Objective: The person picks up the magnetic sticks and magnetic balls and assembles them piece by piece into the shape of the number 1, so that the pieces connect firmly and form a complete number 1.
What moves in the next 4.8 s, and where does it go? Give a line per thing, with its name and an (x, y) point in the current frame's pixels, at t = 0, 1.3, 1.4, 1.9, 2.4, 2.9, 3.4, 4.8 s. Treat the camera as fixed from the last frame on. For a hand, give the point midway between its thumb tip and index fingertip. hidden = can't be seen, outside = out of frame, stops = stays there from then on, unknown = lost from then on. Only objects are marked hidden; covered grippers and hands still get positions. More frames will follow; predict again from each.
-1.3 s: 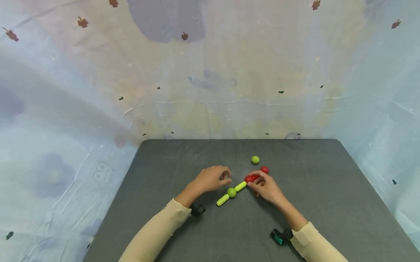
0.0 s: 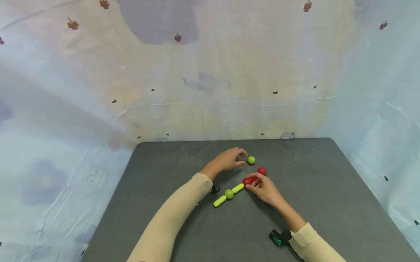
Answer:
green magnetic ball: (251, 160) (247, 162) (245, 162) (237, 163) (225, 169) (216, 179) (208, 190) (210, 208)
left hand: (244, 161) (246, 162) (244, 162) (236, 165) (224, 171) (215, 181) (208, 192) (208, 211)
right hand: (244, 183) (244, 183) (244, 183) (243, 182) (236, 185) (229, 192) (222, 198) (221, 200)

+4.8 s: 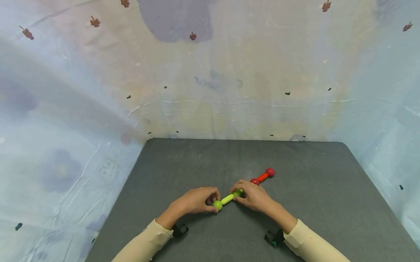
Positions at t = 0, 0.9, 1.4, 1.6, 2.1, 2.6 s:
green magnetic ball: (218, 205) (218, 206) (222, 209) (224, 209) (228, 211) (237, 213)
red and green chain of magnetic sticks and balls: (243, 190) (245, 189) (245, 186) (244, 184) (239, 179) (238, 177)
left hand: (216, 209) (216, 208) (219, 212) (221, 213) (226, 215) (234, 216)
right hand: (229, 198) (235, 196) (234, 194) (233, 192) stops

